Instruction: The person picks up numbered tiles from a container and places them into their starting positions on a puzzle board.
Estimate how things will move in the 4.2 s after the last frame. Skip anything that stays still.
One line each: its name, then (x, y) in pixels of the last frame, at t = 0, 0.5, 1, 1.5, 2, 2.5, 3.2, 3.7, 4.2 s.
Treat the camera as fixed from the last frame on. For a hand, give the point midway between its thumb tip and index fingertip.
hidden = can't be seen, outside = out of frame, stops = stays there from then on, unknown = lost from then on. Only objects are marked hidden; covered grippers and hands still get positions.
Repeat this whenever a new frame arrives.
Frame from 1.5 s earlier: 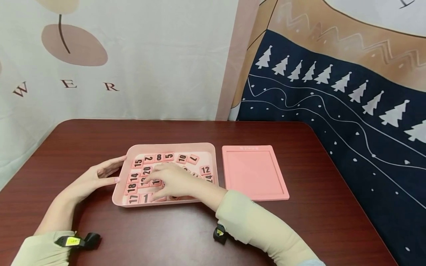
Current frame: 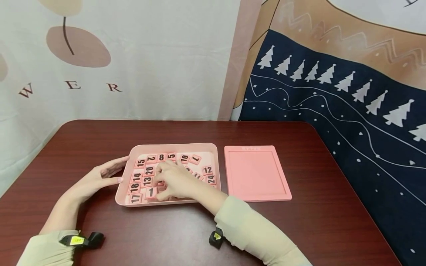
pink number 1 tile: (151, 193) (166, 182) (192, 173) (222, 163) (236, 157) stops
right hand: (149, 194) (163, 183) (190, 174) (220, 164) (234, 158) (232, 156) (230, 155) (226, 150) (196, 152)

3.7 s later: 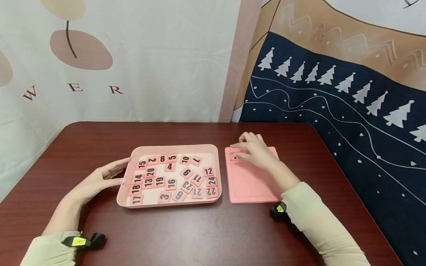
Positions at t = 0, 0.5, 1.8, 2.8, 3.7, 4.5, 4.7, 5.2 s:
pink number 2 tile: (152, 160) (152, 160) (152, 160) (152, 159) (153, 159) (165, 161) (173, 162) (201, 165)
right hand: (226, 151) (197, 153) (148, 159) (146, 159) (146, 160) (161, 161) (168, 162) (196, 165)

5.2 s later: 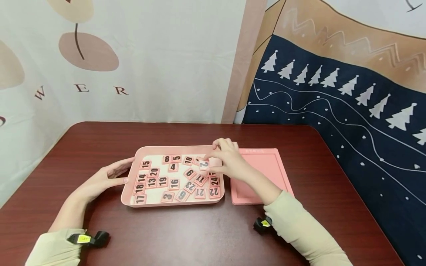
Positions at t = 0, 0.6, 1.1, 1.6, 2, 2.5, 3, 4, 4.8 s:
pink number 2 tile: (204, 165) (238, 162) (248, 160) (247, 162) (248, 162) (247, 161) (249, 158) (246, 157) (246, 157)
right hand: (200, 165) (232, 163) (243, 161) (242, 162) (244, 163) (242, 164) (244, 160) (238, 156) (206, 158)

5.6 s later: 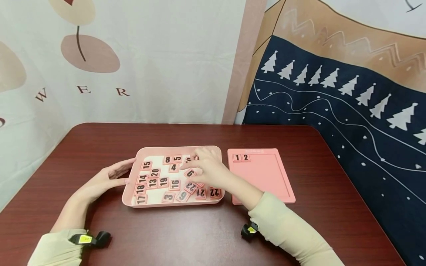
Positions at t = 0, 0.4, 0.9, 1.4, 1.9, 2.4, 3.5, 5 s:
pink number 3 tile: (168, 197) (168, 197) (168, 197) (169, 196) (177, 183) (197, 173) (250, 154) (255, 158)
right hand: (177, 176) (165, 192) (161, 197) (161, 197) (169, 185) (190, 173) (244, 154) (250, 160)

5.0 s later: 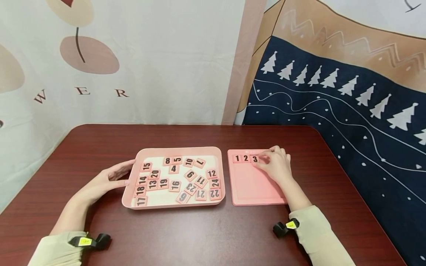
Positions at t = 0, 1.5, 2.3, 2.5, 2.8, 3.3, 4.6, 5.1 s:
pink number 4 tile: (174, 168) (174, 168) (174, 168) (174, 168) (174, 168) (173, 170) (209, 164) (238, 165)
right hand: (250, 160) (206, 161) (174, 166) (172, 168) (171, 170) (170, 172) (206, 164) (235, 166)

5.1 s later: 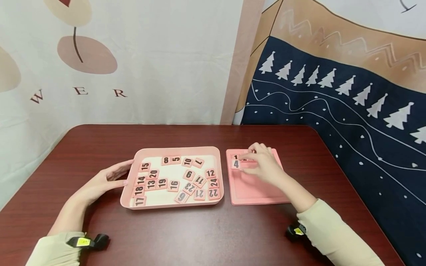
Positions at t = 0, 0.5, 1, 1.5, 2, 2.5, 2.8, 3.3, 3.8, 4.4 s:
pink number 4 tile: (236, 164) (254, 161) (263, 158) stops
right hand: (234, 166) (252, 164) (262, 160) (260, 158) (259, 157) (233, 154) (211, 156) (180, 157) (172, 160) (171, 160)

